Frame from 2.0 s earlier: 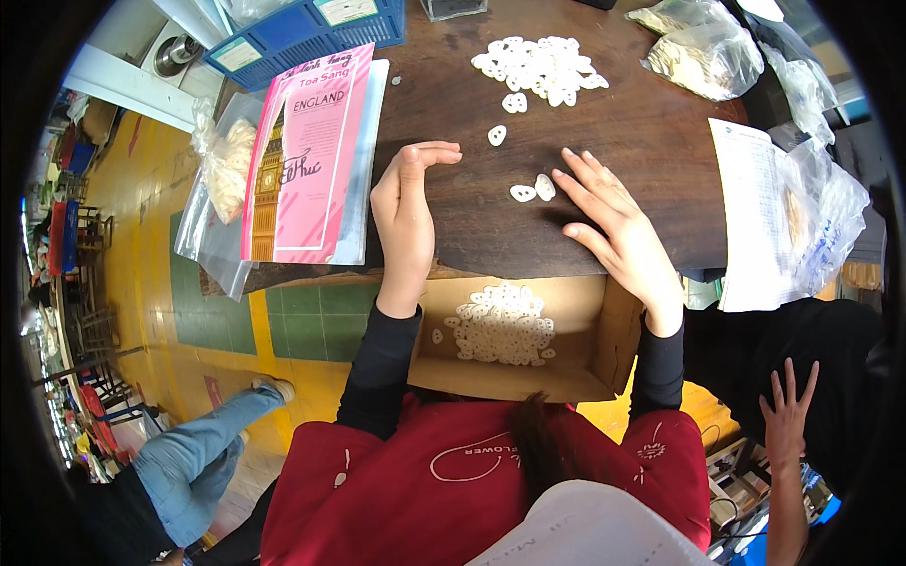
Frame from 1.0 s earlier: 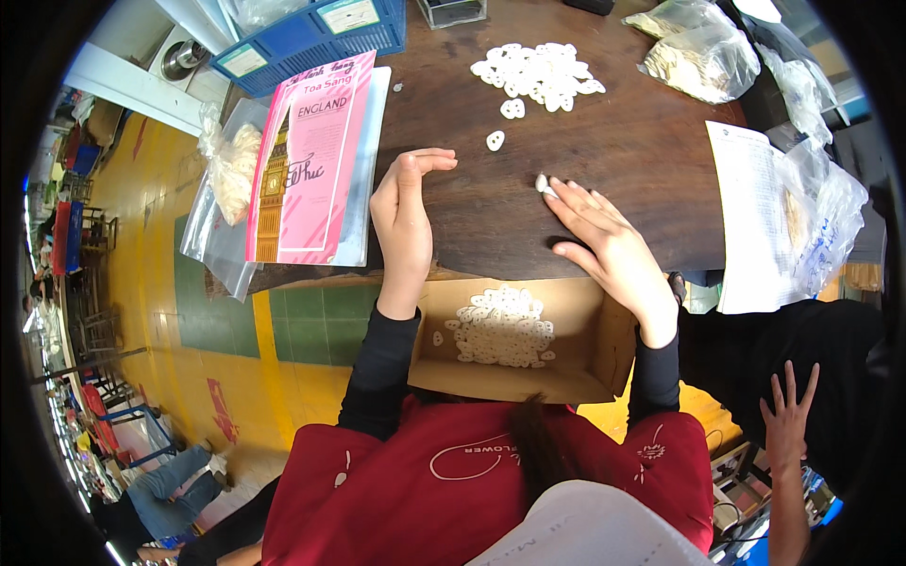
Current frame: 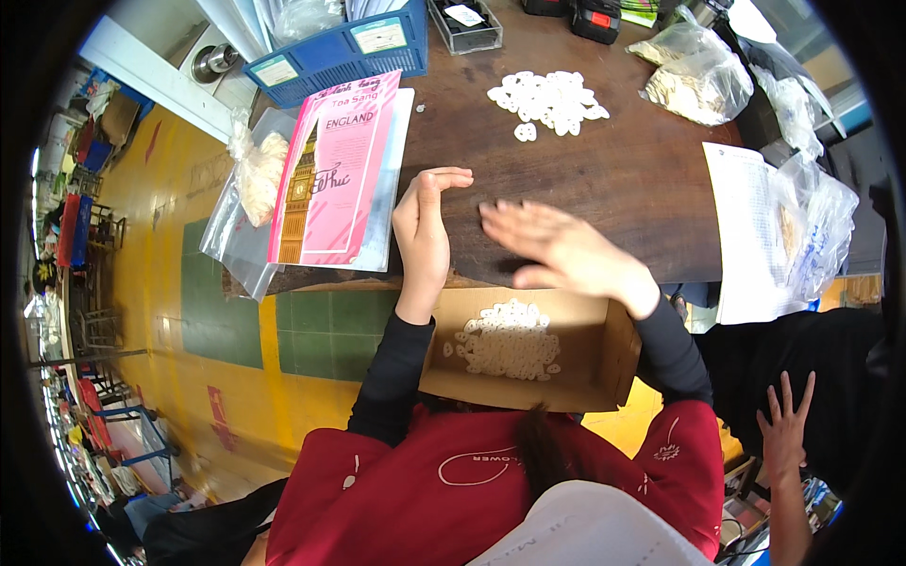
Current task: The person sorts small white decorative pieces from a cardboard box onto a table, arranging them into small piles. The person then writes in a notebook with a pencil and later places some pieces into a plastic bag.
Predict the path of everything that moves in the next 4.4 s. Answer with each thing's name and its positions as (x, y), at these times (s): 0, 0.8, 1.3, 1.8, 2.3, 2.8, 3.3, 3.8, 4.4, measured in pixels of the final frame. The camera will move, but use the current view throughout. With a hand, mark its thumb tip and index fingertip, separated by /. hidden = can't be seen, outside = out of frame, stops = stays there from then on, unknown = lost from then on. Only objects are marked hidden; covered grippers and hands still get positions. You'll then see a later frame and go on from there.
left hand: (421, 172)/(465, 185) (439, 164)/(470, 175) (542, 125)/(535, 93) (532, 239)/(538, 189) (520, 239)/(527, 203) (504, 208)/(510, 189) (484, 316)/(488, 298) (447, 236)/(457, 218) (452, 220)/(453, 209)
right hand: (511, 289)/(489, 224) (531, 309)/(514, 253) (551, 140)/(553, 98) (573, 255)/(567, 203) (612, 252)/(614, 209) (623, 232)/(626, 200) (642, 270)/(642, 261) (568, 338)/(568, 292) (512, 285)/(505, 229)

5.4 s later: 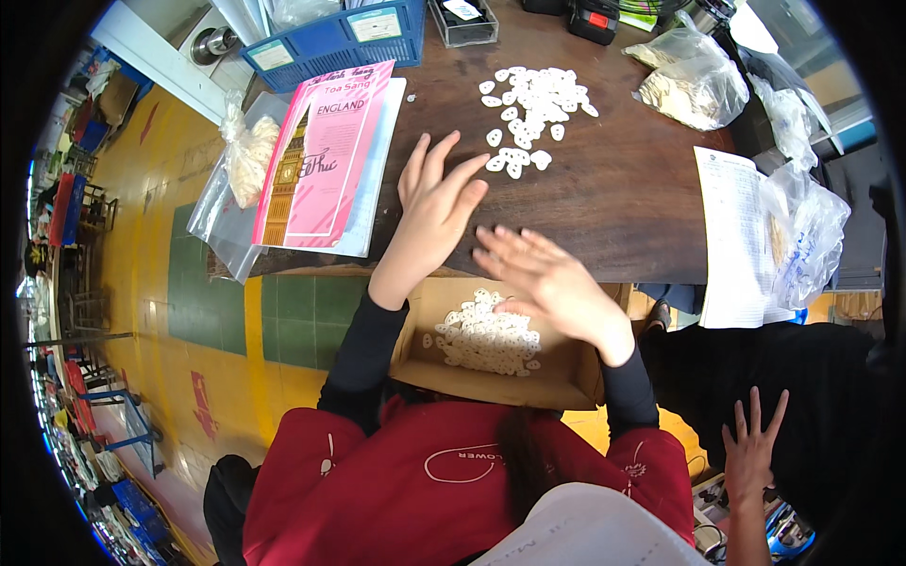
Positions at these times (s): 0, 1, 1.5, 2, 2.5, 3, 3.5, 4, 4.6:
left hand: (481, 186)/(484, 160) (428, 152)/(461, 153) (451, 158)/(471, 158) (435, 154)/(463, 155) (463, 152)/(470, 143) (473, 140)/(492, 140) (490, 136)/(486, 119) (529, 224)/(540, 186) (517, 220)/(524, 186)
right hand: (494, 314)/(481, 254) (487, 292)/(470, 236) (546, 189)/(538, 153) (534, 262)/(509, 215) (538, 328)/(505, 302) (533, 184)/(523, 140) (515, 340)/(487, 297) (559, 182)/(552, 143) (570, 235)/(578, 187)

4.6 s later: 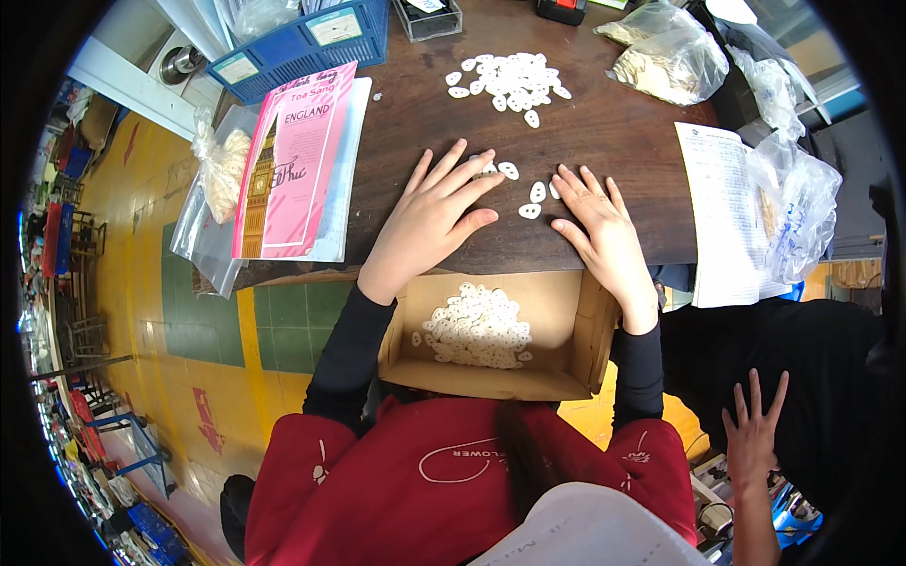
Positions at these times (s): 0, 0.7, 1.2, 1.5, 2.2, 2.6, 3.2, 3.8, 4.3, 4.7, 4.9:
left hand: (494, 216)/(500, 180) (457, 176)/(468, 160) (447, 168)/(460, 155) (472, 187)/(472, 163) (447, 165)/(457, 152) (424, 154)/(444, 147) (502, 132)/(497, 90) (490, 201)/(489, 168) (467, 180)/(468, 156) (454, 169)/(453, 141) (443, 162)/(447, 138)
right hand: (551, 226)/(555, 176) (557, 231)/(562, 181) (541, 270)/(533, 210) (530, 320)/(506, 284) (527, 313)/(500, 274) (471, 210)/(463, 166) (514, 137)/(512, 96) (557, 243)/(550, 198) (570, 217)/(564, 174) (534, 293)/(520, 242) (531, 336)/(500, 289)

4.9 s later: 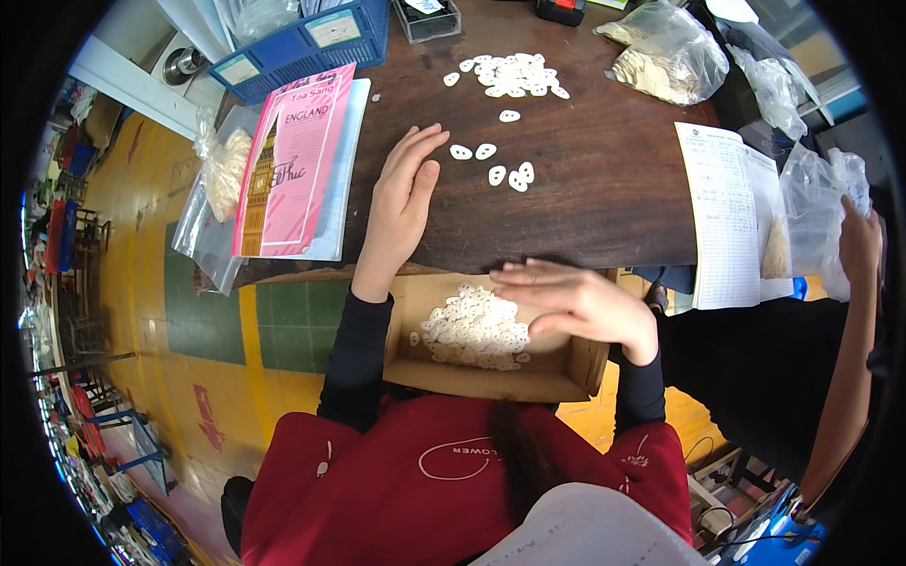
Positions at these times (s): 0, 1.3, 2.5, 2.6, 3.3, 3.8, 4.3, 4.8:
left hand: (440, 162)/(444, 138) (425, 152)/(436, 143) (514, 128)/(512, 92) (507, 151)/(508, 110) (474, 180)/(474, 143) (448, 175)/(452, 151) (401, 159)/(420, 146) (402, 159)/(418, 145)
right hand: (527, 336)/(496, 289) (533, 307)/(492, 236) (521, 132)/(519, 93) (520, 164)/(519, 117) (556, 253)/(561, 195) (493, 283)/(481, 205) (511, 353)/(473, 307) (522, 306)/(504, 257)

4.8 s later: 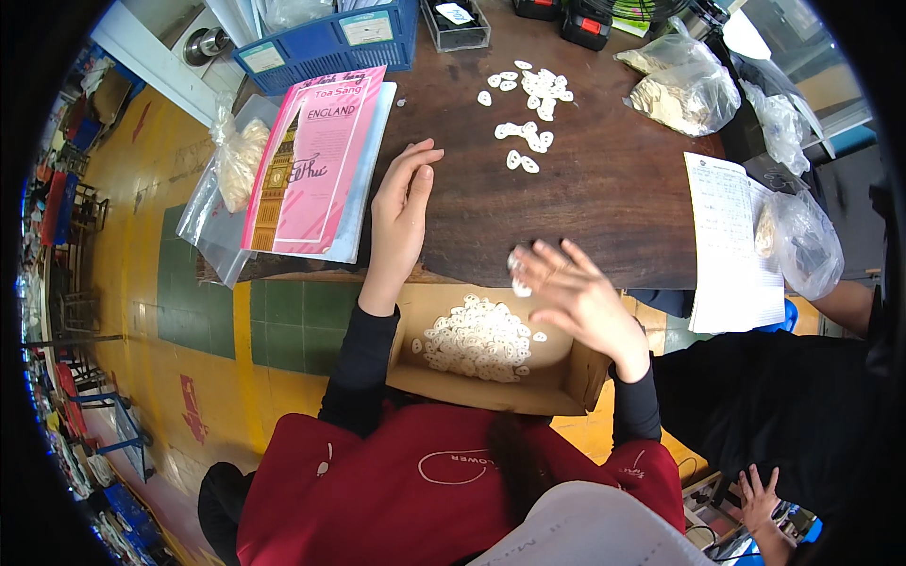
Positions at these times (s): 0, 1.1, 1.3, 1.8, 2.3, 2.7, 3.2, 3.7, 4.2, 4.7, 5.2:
left hand: (425, 168)/(440, 154) (517, 175)/(519, 137) (498, 199)/(507, 163) (519, 235)/(532, 197) (526, 247)/(544, 208) (527, 250)/(544, 211) (529, 243)/(544, 205) (402, 138)/(440, 128) (400, 136)/(432, 126) (381, 140)/(420, 128) (364, 146)/(407, 134)
right hand: (530, 320)/(515, 272) (539, 182)/(538, 140) (540, 204)/(536, 164) (554, 234)/(549, 194) (555, 236)/(554, 197) (556, 234)/(559, 192) (561, 230)/(564, 192) (564, 278)/(561, 222) (505, 237)/(500, 177) (499, 241)/(480, 183) (551, 329)/(494, 288)

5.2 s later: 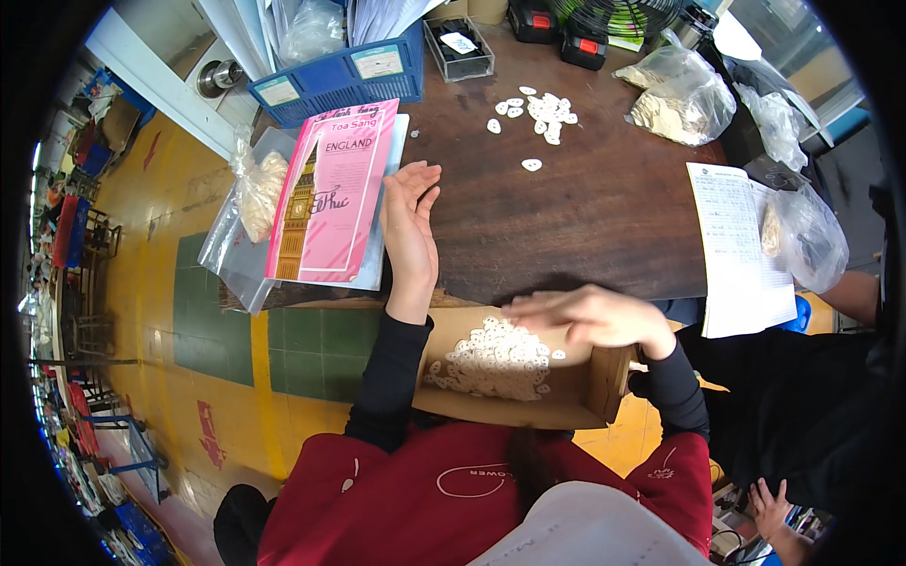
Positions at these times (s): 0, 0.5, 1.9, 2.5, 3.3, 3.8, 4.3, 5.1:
bunch of small white pieces: (546, 112) (546, 112) (544, 200) (545, 198) stops
left hand: (382, 177)/(422, 164) (383, 176)/(422, 164) (532, 224)/(535, 176) (515, 224)/(517, 198) (510, 219)/(514, 198) (544, 259)/(554, 221) (532, 234)/(535, 213) (436, 187)/(487, 187)
right hand: (569, 344)/(513, 309) (465, 155)/(471, 110) (554, 226)/(545, 183) (618, 254)/(620, 215) (610, 275)/(620, 230) (575, 291)/(575, 238) (586, 275)/(588, 229) (533, 306)/(525, 252)

